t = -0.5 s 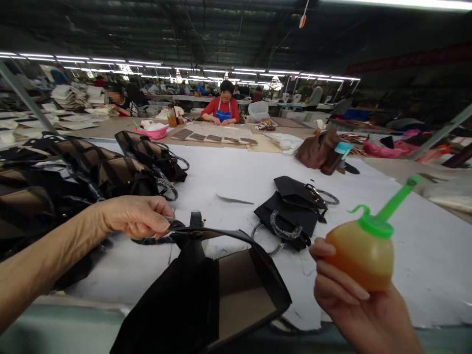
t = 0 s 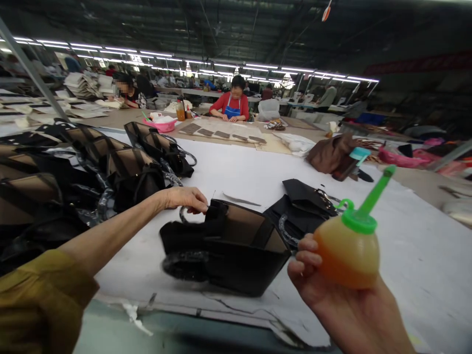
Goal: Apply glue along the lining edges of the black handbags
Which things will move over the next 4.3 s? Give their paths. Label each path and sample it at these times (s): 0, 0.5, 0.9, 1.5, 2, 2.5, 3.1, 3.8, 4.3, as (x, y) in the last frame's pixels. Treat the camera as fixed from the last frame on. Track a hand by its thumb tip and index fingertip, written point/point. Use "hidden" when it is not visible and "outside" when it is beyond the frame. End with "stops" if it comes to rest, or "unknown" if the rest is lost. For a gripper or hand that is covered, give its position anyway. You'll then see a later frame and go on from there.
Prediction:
glue squeeze bottle with green nozzle: (348, 250) (300, 209) (298, 214) (304, 214) (300, 216) (301, 215) (301, 215) (341, 235) (353, 245)
black handbag with tan interior: (229, 251) (230, 250) (226, 258) (226, 255) (227, 255) (229, 255) (226, 257) (221, 265) (180, 281)
left hand: (208, 213)/(204, 216) (206, 210)/(210, 206) (221, 233)/(206, 235) (171, 216)/(175, 215) (210, 230)/(202, 218) (217, 220)/(206, 217) (210, 225)/(216, 221) (221, 195)/(222, 198) (218, 216)/(217, 217)
right hand: (341, 249)/(327, 231) (312, 197)/(291, 193) (308, 206)/(292, 200) (312, 208)/(297, 200) (312, 206)/(293, 200) (314, 205)/(293, 199) (311, 208)/(292, 199) (350, 228)/(320, 217) (355, 266)/(347, 219)

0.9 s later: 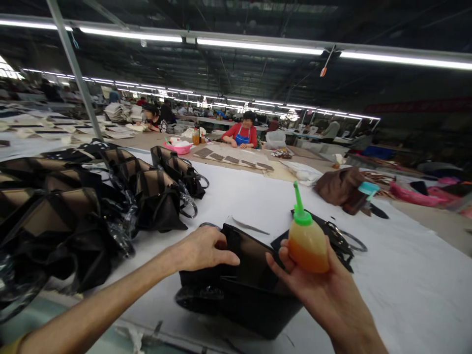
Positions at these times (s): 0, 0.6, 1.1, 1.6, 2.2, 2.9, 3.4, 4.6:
glue squeeze bottle with green nozzle: (308, 244) (314, 245) (310, 246) (311, 246) (311, 246) (350, 269) (361, 279) (316, 256)
black handbag with tan interior: (242, 282) (240, 280) (241, 280) (242, 281) (240, 282) (236, 291) (199, 302) (193, 301)
left hand: (237, 257)/(222, 258) (188, 236)/(191, 235) (223, 254)/(216, 241) (229, 244)/(218, 241) (223, 248)/(227, 245) (239, 220)/(238, 223) (236, 239)/(233, 240) (234, 250)/(231, 250)
right hand: (317, 237)/(302, 230) (321, 240)/(306, 231) (321, 238)/(303, 230) (322, 236)/(303, 229) (320, 240)/(302, 230) (357, 262)/(329, 249) (363, 299)/(355, 254) (317, 259)/(326, 236)

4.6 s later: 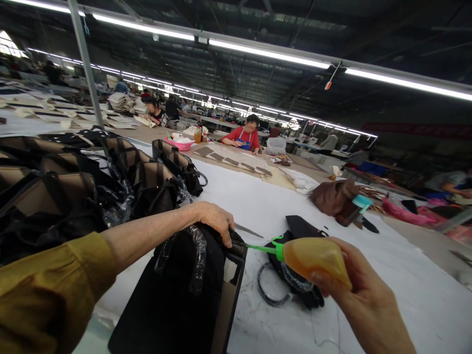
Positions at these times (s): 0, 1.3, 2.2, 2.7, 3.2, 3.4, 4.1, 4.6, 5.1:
glue squeeze bottle with green nozzle: (311, 260) (302, 273) (301, 285) (307, 288) (301, 295) (293, 294) (296, 281) (286, 293) (273, 298)
black handbag with tan interior: (184, 295) (187, 299) (190, 301) (200, 282) (204, 269) (207, 262) (208, 258) (211, 263) (206, 274)
left hand: (230, 248)/(227, 248) (230, 252)/(229, 250) (233, 251)/(231, 249) (238, 233)/(234, 233) (239, 230)/(234, 230) (238, 226)/(232, 227) (229, 235)/(230, 236) (229, 241)/(228, 243) (226, 252)/(225, 253)
right hand: (312, 262)/(321, 241) (304, 278)/(312, 255) (302, 291)/(310, 268) (306, 294)/(315, 270) (301, 302)/(309, 276) (294, 301)/(300, 275) (301, 288)/(307, 267) (295, 304)/(291, 277) (278, 308)/(279, 283)

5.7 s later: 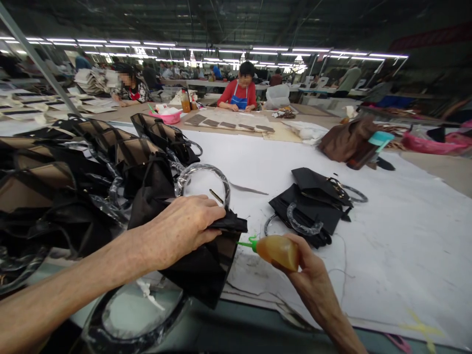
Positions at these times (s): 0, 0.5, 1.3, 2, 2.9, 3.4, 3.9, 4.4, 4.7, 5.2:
glue squeeze bottle with green nozzle: (277, 252) (275, 262) (274, 266) (276, 263) (274, 273) (274, 276) (272, 288) (272, 306) (274, 315) (276, 322)
black handbag with tan interior: (195, 251) (193, 267) (190, 276) (191, 278) (190, 278) (188, 278) (189, 279) (194, 279) stops
left hand: (217, 231)/(217, 227) (215, 245)/(217, 239) (204, 266)/(216, 256) (204, 266)/(214, 257) (204, 266)/(216, 255) (201, 278)/(212, 260) (203, 280)/(212, 259) (203, 276)/(212, 256) (206, 272)/(216, 254) (210, 269)/(217, 252)
right hand: (273, 258)/(282, 239) (271, 269)/(279, 250) (273, 274)/(280, 254) (275, 269)/(282, 253) (274, 276)/(280, 262) (273, 277)/(278, 265) (272, 292)/(275, 278) (272, 312)/(274, 292) (276, 325)/(276, 306) (280, 322)/(278, 313)

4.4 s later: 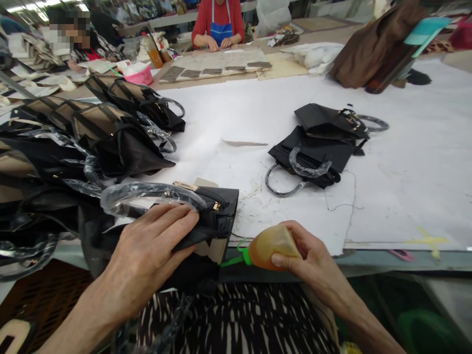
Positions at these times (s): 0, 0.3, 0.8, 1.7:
glue squeeze bottle with green nozzle: (273, 249) (275, 257) (279, 261) (279, 268)
left hand: (192, 236)/(199, 216) (194, 232)/(202, 213) (197, 229)/(203, 212) (201, 225)/(205, 208)
right hand: (273, 254)/(275, 237) (277, 265)/(278, 248) (281, 261)/(281, 253) (279, 267)/(276, 258)

